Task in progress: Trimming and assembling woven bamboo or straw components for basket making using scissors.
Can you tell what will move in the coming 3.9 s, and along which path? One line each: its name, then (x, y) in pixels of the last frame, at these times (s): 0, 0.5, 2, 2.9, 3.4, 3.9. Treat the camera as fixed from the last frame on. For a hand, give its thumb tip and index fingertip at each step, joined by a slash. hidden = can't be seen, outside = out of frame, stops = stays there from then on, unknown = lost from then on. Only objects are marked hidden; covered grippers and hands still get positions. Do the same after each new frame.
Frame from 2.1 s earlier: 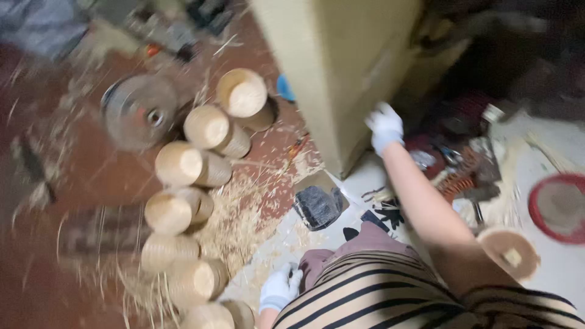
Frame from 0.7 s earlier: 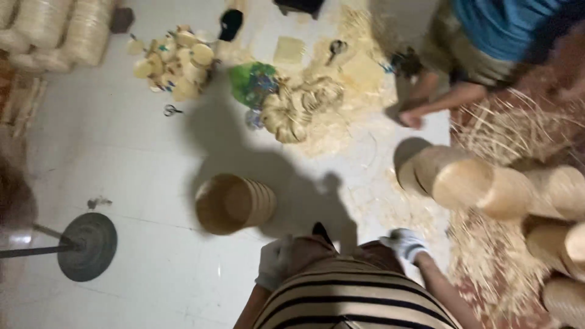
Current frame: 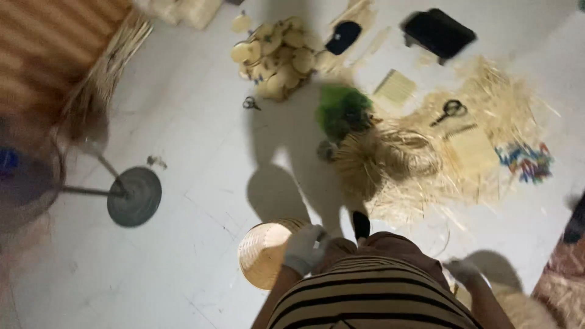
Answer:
pedestal fan: (46, 183) (46, 183) (10, 167) outside hidden hidden
left hand: (326, 237)/(323, 235) (212, 175)/(214, 180) outside (62, 43)/(70, 45) (207, 37)/(221, 29) outside
right hand: (435, 259)/(442, 263) (325, 111)/(328, 110) (62, 111)/(75, 113) (161, 93)/(170, 96) (237, 44)/(241, 51) (319, 17)/(310, 38)

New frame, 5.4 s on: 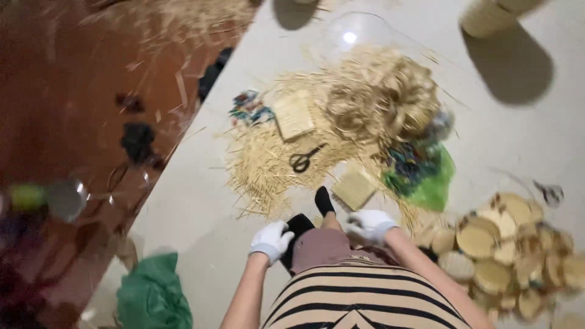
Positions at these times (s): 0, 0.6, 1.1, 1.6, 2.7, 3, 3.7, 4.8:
left hand: (293, 233)/(286, 228) (342, 201)/(341, 195) unknown
right hand: (349, 226)/(352, 220) (389, 231)/(392, 228) (384, 253)/(387, 251) (372, 227)/(375, 226) (362, 194)/(372, 193) (362, 192)/(370, 191) (350, 199)/(359, 187) (349, 195)/(360, 183)

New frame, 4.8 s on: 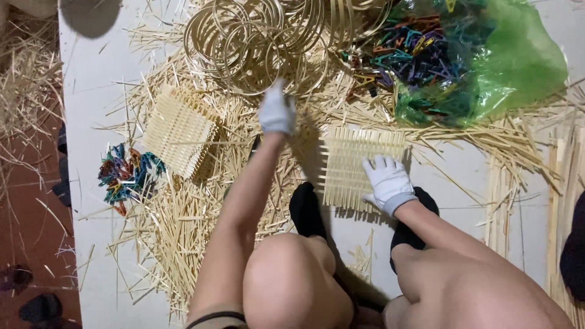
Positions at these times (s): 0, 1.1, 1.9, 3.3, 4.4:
square woven bamboo mat: (362, 169) (363, 177) (363, 177) (363, 177) (363, 187)
thin bamboo ring: hidden (359, 183) (359, 168) (360, 180) (362, 187)
left hand: (292, 96)/(288, 85) (327, 167)/(331, 148) (328, 162)/(328, 153) (332, 175)/(332, 158) (347, 159)/(348, 150)
right hand: (363, 199)/(365, 160) (406, 169)/(394, 169) (389, 167)/(394, 156) (390, 183)/(393, 164) (377, 162)/(373, 154)

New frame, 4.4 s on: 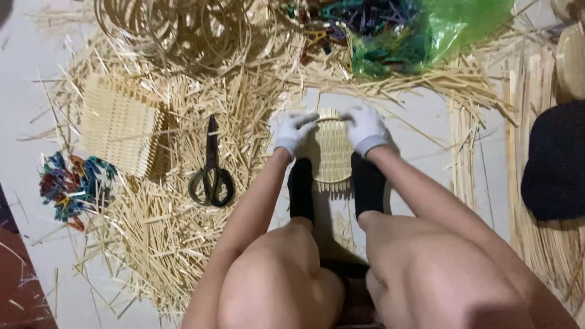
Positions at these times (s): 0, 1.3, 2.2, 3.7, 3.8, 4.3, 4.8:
square woven bamboo mat: (333, 149) (325, 150) (339, 149) (328, 160) (328, 159) (330, 157) (340, 155)
left hand: (313, 124)/(313, 114) (336, 180)/(342, 187) (323, 123)/(320, 124) (327, 123)/(326, 125) (328, 123)/(327, 126) (313, 134)/(315, 131) (314, 145)/(316, 131)
right hand: (344, 121)/(339, 113) (283, 133)/(297, 131) (371, 127)/(376, 136) (334, 116)/(339, 125) (334, 117)/(341, 128) (340, 115)/(343, 121) (370, 152)/(372, 145)

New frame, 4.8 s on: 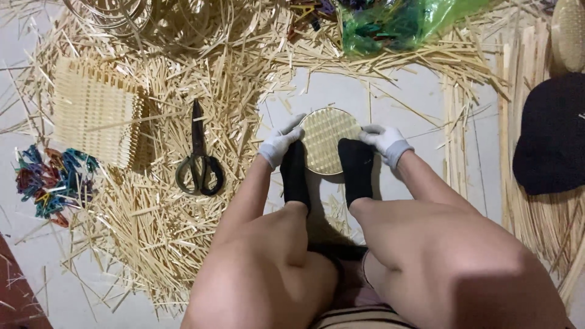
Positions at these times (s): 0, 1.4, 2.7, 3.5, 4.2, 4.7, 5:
square woven bamboo mat: (329, 141) (353, 99) (321, 113) (313, 49) (309, 98) (304, 106) (294, 106)
thin bamboo ring: (329, 141) (353, 101) (324, 113) (317, 50) (310, 99) (306, 109) (297, 108)
round wooden mold with block handle: hidden (348, 86) (322, 113) (319, 57) (308, 95) (302, 97) (291, 96)
large black scissors: (198, 155) (198, 155) (198, 155) (198, 155) (201, 152) (216, 201) (239, 188)
left hand: (302, 132)/(304, 118) (320, 108)/(324, 97) (291, 166)/(290, 156) (281, 164)/(280, 153) (205, 182)/(188, 175) (227, 218)/(224, 217) (252, 203)/(240, 202)
right hand: (360, 136)/(361, 130) (358, 100)/(372, 81) (304, 123)/(314, 82) (298, 99)/(317, 46) (333, 128)/(327, 116) (341, 109)/(323, 102) (323, 100)/(305, 93)

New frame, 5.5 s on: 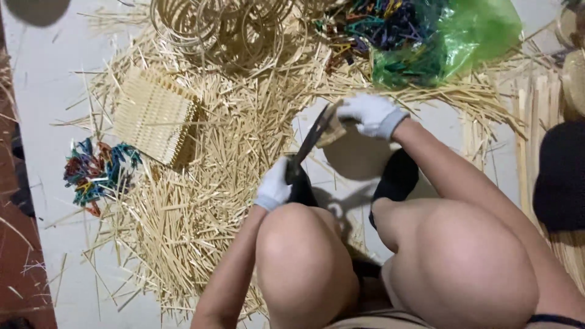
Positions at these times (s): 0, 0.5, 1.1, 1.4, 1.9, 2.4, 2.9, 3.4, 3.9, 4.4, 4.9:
square woven bamboo mat: (336, 130) (347, 104) (346, 113) (349, 119) (348, 122) (345, 124) (350, 122) (351, 121) (348, 125) (353, 125) (358, 125)
thin bamboo ring: (338, 133) (343, 129) (348, 125) (351, 123) (351, 126) (347, 128) (352, 126) (353, 126) (351, 128) (355, 130) (359, 129)
round wooden mold with block handle: (335, 121) (338, 114) (343, 107) (343, 110) (336, 116) (332, 124) (338, 120) (338, 120) (334, 124) (338, 128) (345, 123)
large black scissors: (302, 155) (333, 107) (327, 102) (278, 130) (326, 151) (322, 156) (326, 157) (328, 154) (310, 160) (317, 165) (324, 163)
left hand: (299, 170)/(293, 161) (333, 126)/(322, 121) (327, 125)/(318, 122) (297, 150)/(296, 149) (321, 163)/(313, 163) (315, 173)/(309, 173) (318, 174)/(312, 177) (321, 171)/(314, 171) (302, 181)/(301, 175) (309, 174)/(307, 178) (316, 178)/(310, 179)
right hand: (356, 123)/(346, 118) (356, 103)/(355, 97) (345, 128)/(358, 87) (359, 123)/(361, 97) (356, 129)/(347, 101) (352, 128)/(351, 104) (356, 131)/(355, 95) (354, 135)/(359, 92) (355, 135)/(359, 107) (360, 134)/(362, 104) (356, 138)/(362, 105)

